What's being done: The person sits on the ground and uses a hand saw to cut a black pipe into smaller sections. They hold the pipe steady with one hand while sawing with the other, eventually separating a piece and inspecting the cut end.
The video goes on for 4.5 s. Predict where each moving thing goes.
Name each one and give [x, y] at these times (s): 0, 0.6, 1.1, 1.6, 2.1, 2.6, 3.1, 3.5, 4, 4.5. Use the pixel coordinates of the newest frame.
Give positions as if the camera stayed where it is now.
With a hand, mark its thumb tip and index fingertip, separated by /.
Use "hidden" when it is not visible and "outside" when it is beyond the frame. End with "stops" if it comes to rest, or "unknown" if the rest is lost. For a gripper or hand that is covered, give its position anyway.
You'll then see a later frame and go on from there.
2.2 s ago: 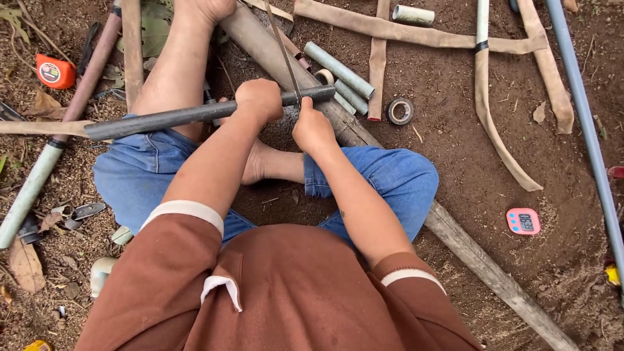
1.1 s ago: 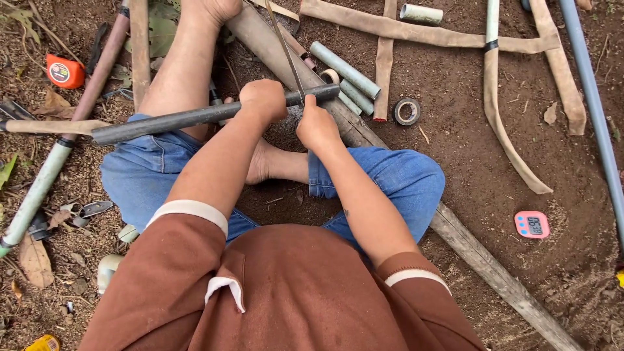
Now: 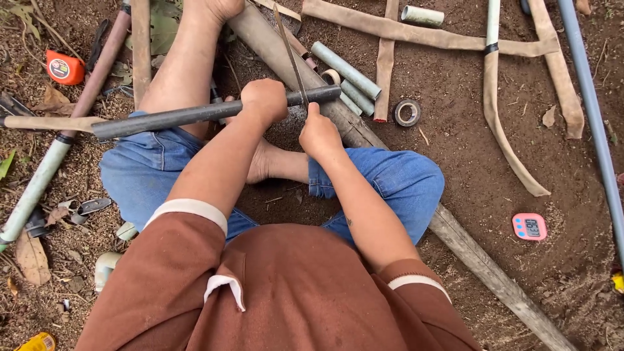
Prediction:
long black pipe: [216, 111] [216, 111] [219, 114] [212, 113] [215, 112] [226, 107] [224, 94] [228, 80] [237, 100] [216, 107]
hand saw: [293, 62] [293, 66] [290, 58] [296, 81] [298, 82] [307, 79] [311, 70] [317, 68] [316, 76] [322, 69]
left hand: [273, 102]/[271, 105] [274, 101]/[272, 105] [275, 106]/[272, 110] [271, 104]/[268, 105] [271, 101]/[271, 104] [262, 107]/[244, 100] [266, 99]/[244, 93] [285, 90]/[250, 87] [261, 107]/[247, 93] [275, 114]/[268, 104]
right hand: [311, 121]/[316, 108] [313, 130]/[317, 116] [312, 123]/[317, 106] [315, 144]/[321, 127] [314, 143]/[318, 129] [318, 140]/[323, 127] [320, 132]/[329, 119] [325, 131]/[331, 126] [325, 129]/[318, 124] [322, 136]/[321, 123]

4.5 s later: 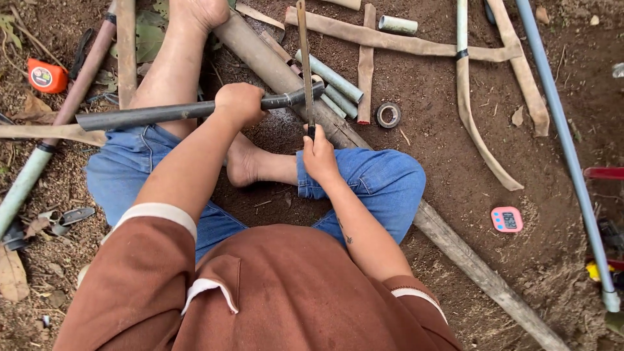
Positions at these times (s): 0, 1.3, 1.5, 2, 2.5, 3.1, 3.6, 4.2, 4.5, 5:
hand saw: [307, 72] [294, 102] [294, 103] [294, 107] [294, 104] [293, 103] [295, 103] [292, 96] [285, 88] [288, 97]
left hand: [261, 117]/[255, 107] [258, 99]/[255, 103] [261, 98]/[255, 99] [258, 100]/[252, 101] [258, 101]/[255, 105] [257, 103]/[255, 106] stops
right hand: [309, 137]/[307, 125] [312, 156]/[313, 152] [314, 157]/[314, 153] [311, 163]/[311, 157] [314, 159]/[314, 156] [314, 158]/[313, 152] [313, 156]/[314, 152] [312, 148]/[311, 145] [308, 139]/[307, 138] [309, 148]/[307, 145]

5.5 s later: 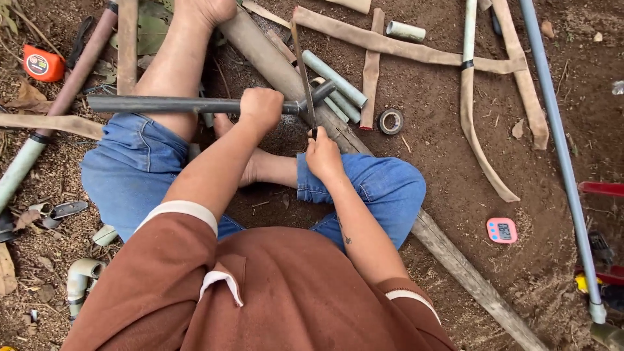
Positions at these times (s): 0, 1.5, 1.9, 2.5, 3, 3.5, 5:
long black pipe: [207, 105] [212, 88] [223, 74] [288, 74] [305, 71] [290, 72] [205, 83]
hand saw: [304, 78] [323, 73] [307, 70] [310, 71] [309, 75] [305, 69] [300, 69]
left hand: [270, 104]/[269, 108] [91, 54]/[111, 66] [197, 28]/[191, 38] [314, 55]/[303, 60] [330, 51]/[316, 59] [318, 53]/[308, 62] [290, 98]/[261, 88]
right hand: [314, 139]/[313, 134] [316, 128]/[320, 118] [308, 130]/[310, 126] [310, 131]/[309, 131] [310, 128]/[311, 130] [307, 129]/[310, 129] [309, 130]/[315, 119]

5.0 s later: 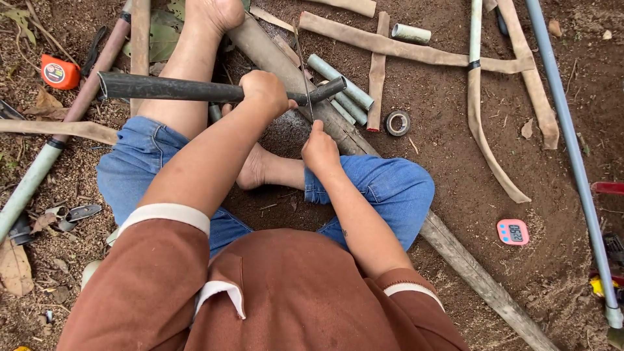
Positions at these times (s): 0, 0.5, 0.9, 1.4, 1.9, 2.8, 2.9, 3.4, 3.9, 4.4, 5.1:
long black pipe: [213, 92] [208, 85] [237, 81] [219, 87] [215, 76] [214, 74] [214, 71] [210, 82] [214, 128] [221, 118] [218, 129]
hand saw: [304, 76] [297, 84] [308, 80] [303, 79] [300, 77] [305, 76] [304, 75] [309, 85] [318, 80] [310, 79] [300, 79]
left hand: [294, 104]/[266, 96] [292, 103]/[267, 89] [284, 90]/[279, 83] [286, 92]/[283, 92] [287, 86]/[281, 89] [290, 92]/[285, 94] [289, 91]/[286, 93] [285, 95]/[278, 94] [273, 98]/[259, 94] [275, 92]/[279, 86] [274, 96]/[258, 100]
right hand: [314, 136]/[320, 125] [314, 141]/[319, 129] [316, 141]/[319, 135] [317, 134]/[321, 122] [315, 134]/[318, 122] [315, 132]/[316, 125] [314, 130]/[312, 126] [316, 139]/[312, 136] [319, 139]/[318, 131] [316, 141]/[319, 130] [311, 141]/[315, 125]

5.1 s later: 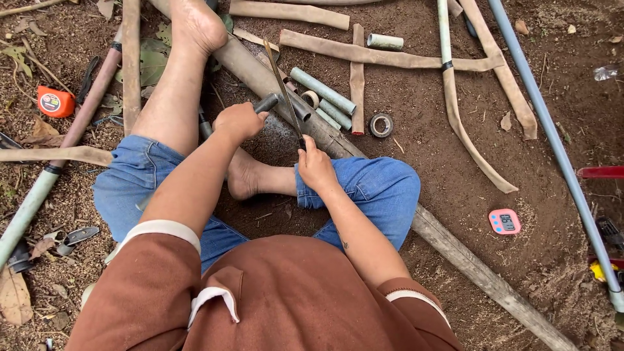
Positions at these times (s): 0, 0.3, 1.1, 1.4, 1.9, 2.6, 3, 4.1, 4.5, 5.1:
long black pipe: [213, 148] [225, 148] [239, 145] [239, 145] [250, 156] [238, 145] [236, 149] [166, 150] [166, 152] [173, 153]
hand saw: [286, 96] [284, 96] [284, 96] [284, 97] [293, 92] [300, 90] [305, 77] [276, 121] [295, 99] [225, 114]
short black pipe piece: [297, 106] [297, 106] [300, 88] [299, 92] [311, 75] stops
left hand: [262, 113]/[248, 119] [269, 117]/[256, 116] [266, 122]/[257, 110] [261, 122]/[256, 111] [273, 131]/[272, 126] [271, 137]/[262, 126] [273, 139]/[264, 128] [219, 147]/[223, 138] [217, 151]/[222, 144] [235, 149]/[228, 149]
right hand: [301, 152]/[304, 137] [300, 153]/[302, 139] [299, 149]/[303, 140] [298, 151]/[301, 143] [307, 138]/[310, 129] [308, 135]/[309, 125] [316, 136]/[314, 124] [302, 184]/[295, 185] [310, 172]/[306, 157] [267, 170]/[287, 159]

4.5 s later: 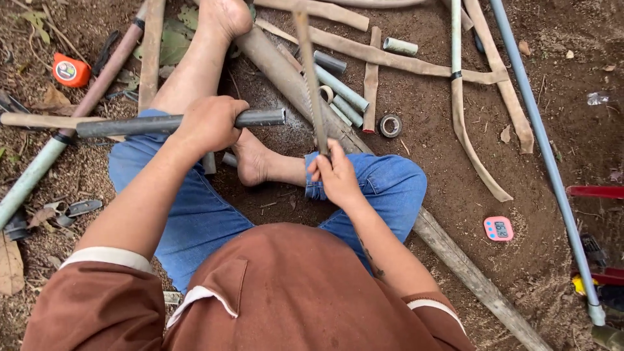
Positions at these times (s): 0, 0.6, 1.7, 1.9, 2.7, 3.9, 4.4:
long black pipe: [181, 124] [188, 126] [200, 138] [197, 139] [198, 143] [229, 114] [224, 73]
hand saw: [313, 86] [247, 91] [264, 82] [255, 92] [297, 80] [335, 96] [301, 93]
left hand: [232, 129]/[236, 123] [248, 129]/[242, 129] [257, 146]/[253, 137] [256, 147]/[253, 138] [263, 148]/[260, 136] [179, 123]/[175, 114] [223, 45]/[213, 23]
right hand: [320, 158]/[317, 144] [282, 151]/[301, 142] [294, 143]/[314, 140] [296, 142]/[312, 145] [303, 131]/[309, 132] [320, 136]/[334, 116] [305, 143]/[311, 117]

